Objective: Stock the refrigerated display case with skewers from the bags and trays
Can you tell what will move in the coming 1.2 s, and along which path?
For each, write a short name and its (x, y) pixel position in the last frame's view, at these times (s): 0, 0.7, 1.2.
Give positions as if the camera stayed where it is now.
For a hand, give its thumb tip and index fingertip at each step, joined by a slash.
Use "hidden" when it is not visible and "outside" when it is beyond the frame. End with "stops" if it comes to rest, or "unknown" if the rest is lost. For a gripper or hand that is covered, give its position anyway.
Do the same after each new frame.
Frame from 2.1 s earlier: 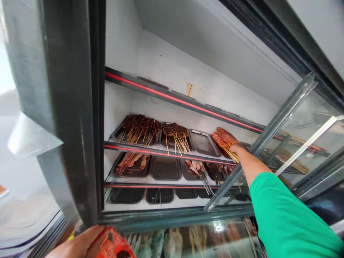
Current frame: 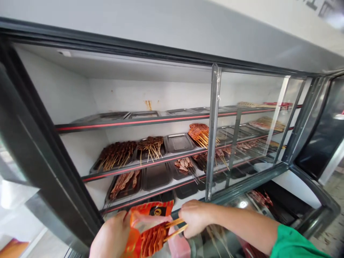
orange plastic skewer bag: (150, 228) (142, 243) (178, 250)
bunch of red marinated skewers: (157, 237) (182, 168) outside
left hand: (126, 212)/(128, 225) (118, 215)/(119, 230) (167, 210)/(168, 222)
right hand: (188, 235)/(190, 229) (209, 191)/(205, 188) outside

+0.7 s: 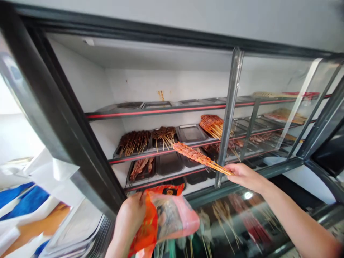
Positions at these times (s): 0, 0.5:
orange plastic skewer bag: (164, 216) (195, 224)
bunch of red marinated skewers: (198, 156) (237, 238)
left hand: (142, 193)/(144, 204) (184, 192)/(185, 201)
right hand: (225, 178)/(220, 175) outside

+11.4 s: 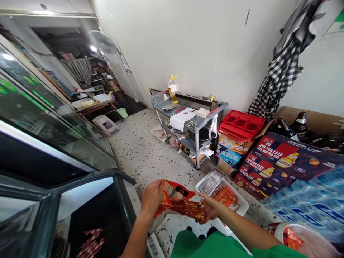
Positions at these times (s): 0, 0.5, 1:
orange plastic skewer bag: (177, 201) (183, 210) (211, 205)
left hand: (161, 181)/(164, 186) (174, 186)/(174, 187) (209, 191)/(206, 188)

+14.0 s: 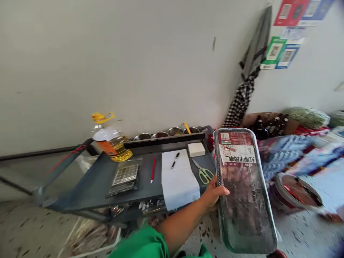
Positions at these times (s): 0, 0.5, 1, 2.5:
sealed plastic tray of meat skewers: (245, 188) (198, 176) (161, 168) (170, 136)
scissors with pale green handles: (203, 173) (207, 174) (210, 175) (209, 159)

